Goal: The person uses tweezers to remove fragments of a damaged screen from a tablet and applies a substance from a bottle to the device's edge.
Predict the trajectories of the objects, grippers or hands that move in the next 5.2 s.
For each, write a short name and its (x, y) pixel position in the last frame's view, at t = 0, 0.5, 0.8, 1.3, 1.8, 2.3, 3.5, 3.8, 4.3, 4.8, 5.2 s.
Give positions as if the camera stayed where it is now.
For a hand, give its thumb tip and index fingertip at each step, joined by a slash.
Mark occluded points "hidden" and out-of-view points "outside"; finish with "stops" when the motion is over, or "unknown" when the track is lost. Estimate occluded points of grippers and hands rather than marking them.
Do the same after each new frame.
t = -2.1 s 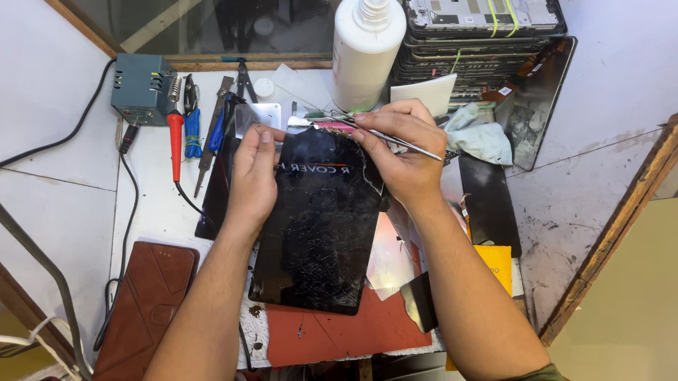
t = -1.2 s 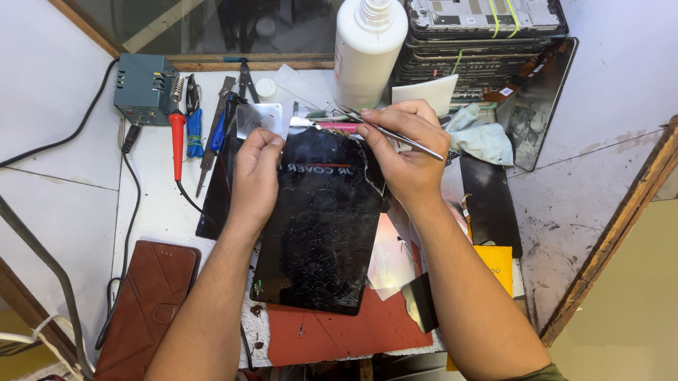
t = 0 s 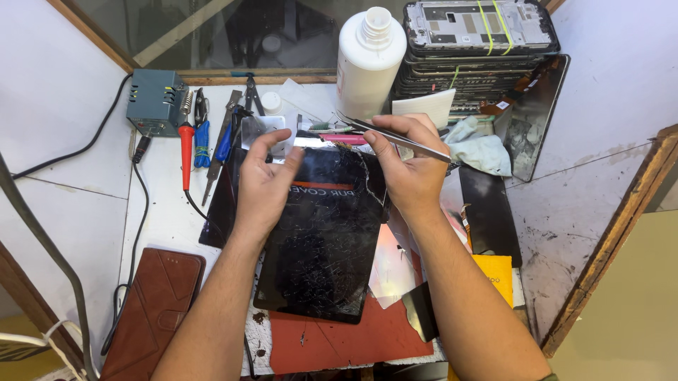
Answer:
left hand: (299, 154)/(292, 138) (324, 183)/(303, 146) (295, 153)/(299, 141) (283, 148)/(289, 145) (277, 149)/(283, 137) (293, 153)/(299, 150) (282, 147)/(290, 143) stops
right hand: (368, 134)/(377, 120) (375, 132)/(384, 120) (375, 130)/(385, 118) (373, 129)/(383, 117) (374, 130)/(384, 118) (371, 134)/(380, 114) (366, 139)/(374, 133) (363, 141)/(370, 134) (369, 135)/(376, 130) (360, 144)/(366, 135) (362, 140)/(367, 132)

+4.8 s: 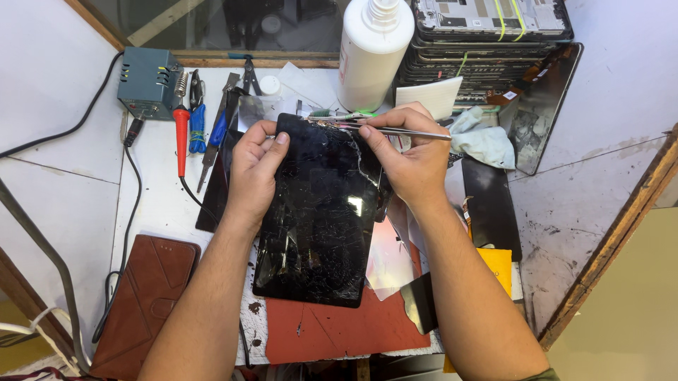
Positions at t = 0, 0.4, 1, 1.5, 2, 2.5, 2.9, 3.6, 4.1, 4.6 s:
metal tweezers: (390, 130) (388, 129) (385, 138) (381, 141) (407, 131) (386, 137) (386, 137) (393, 135) (388, 138) (396, 135)
right hand: (364, 131)/(370, 122) (367, 127)/(372, 119) (360, 137)/(367, 131) (355, 138)/(360, 129) (378, 120)/(384, 116) (360, 136)/(366, 129) (359, 136)/(369, 129) (364, 131)/(374, 125) (361, 135)/(369, 131) (368, 131)/(376, 127)

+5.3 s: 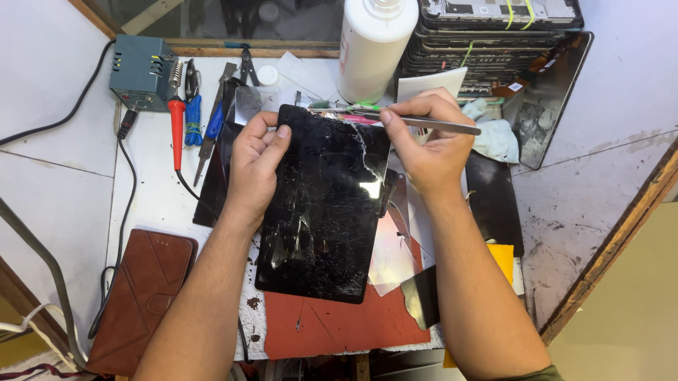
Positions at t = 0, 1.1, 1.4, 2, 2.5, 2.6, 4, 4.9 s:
metal tweezers: (415, 121) (398, 129) (422, 118) (396, 128) (421, 117) (410, 125) stops
right hand: (383, 115)/(393, 111) (369, 127)/(375, 120) (387, 113)/(395, 106) (368, 125)/(375, 118) (390, 108)/(398, 102) (379, 118)/(386, 112) (373, 122)/(382, 117) (379, 115)/(386, 112)

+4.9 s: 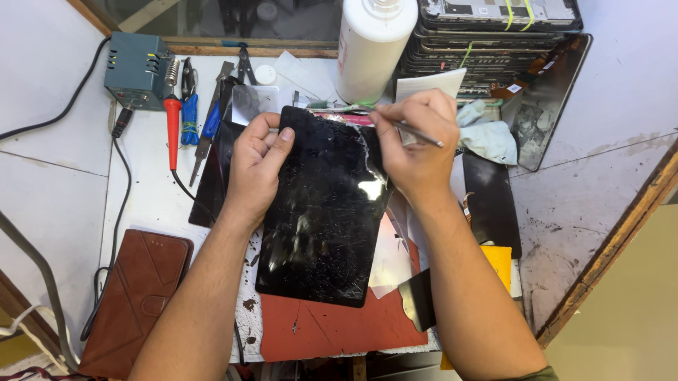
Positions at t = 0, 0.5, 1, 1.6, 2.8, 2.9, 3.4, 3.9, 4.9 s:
metal tweezers: (400, 125) (400, 130) (413, 120) (405, 130) (386, 141) (404, 128) (398, 129) (390, 131) (398, 128)
right hand: (374, 115)/(381, 112) (372, 125)/(380, 123) (386, 110)/(396, 110) (377, 124)/(383, 122) (351, 133)/(357, 122) (372, 111)/(378, 99) (371, 125)/(376, 118) (364, 126)/(371, 119) (372, 124)/(380, 120)

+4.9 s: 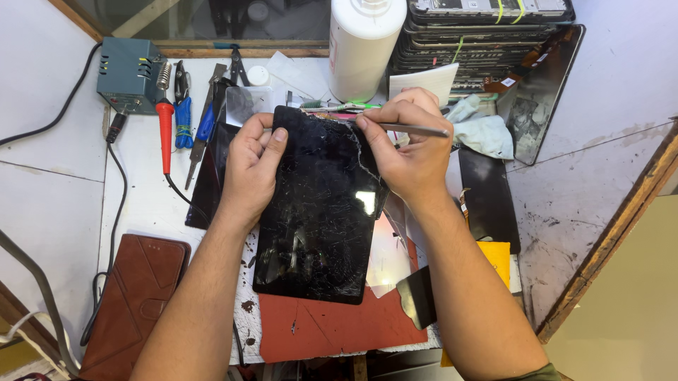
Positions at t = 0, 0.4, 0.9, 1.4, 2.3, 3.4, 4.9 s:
metal tweezers: (389, 126) (395, 125) (393, 126) (387, 121) (395, 120) (408, 121) (394, 126)
right hand: (362, 123)/(371, 118) (365, 120)/(371, 116) (364, 121)/(370, 117) (364, 117)/(369, 110) (373, 114)/(378, 111) (377, 113)/(385, 114) (364, 120)/(372, 116)

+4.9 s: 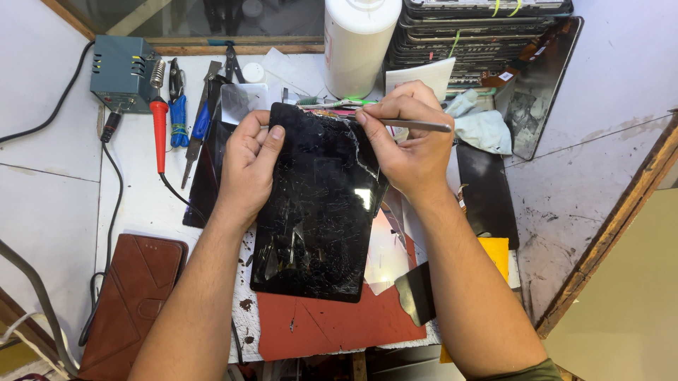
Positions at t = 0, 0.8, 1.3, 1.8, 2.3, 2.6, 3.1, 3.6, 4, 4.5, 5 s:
metal tweezers: (391, 122) (393, 121) (411, 111) (394, 113) (358, 132) (354, 136) (352, 138) (396, 111) (395, 110) (351, 136) (342, 142)
left hand: (282, 128)/(289, 121) (283, 129)/(291, 124) (283, 129)/(292, 124) (279, 130)/(268, 96) (293, 140)/(290, 124) (290, 140)/(290, 138) (285, 141)/(287, 145) (266, 128)/(268, 133) (247, 118)/(262, 110) (266, 122)/(271, 118) (276, 131)/(278, 132)
right hand: (361, 116)/(369, 112) (362, 124)/(366, 116) (382, 114)/(391, 107) (363, 119)/(372, 110) (334, 142)/(340, 123) (330, 146)/(336, 127) (325, 147)/(333, 129) (367, 115)/(379, 100) (367, 114)/(378, 101) (326, 144)/(336, 127) (318, 151)/(325, 134)

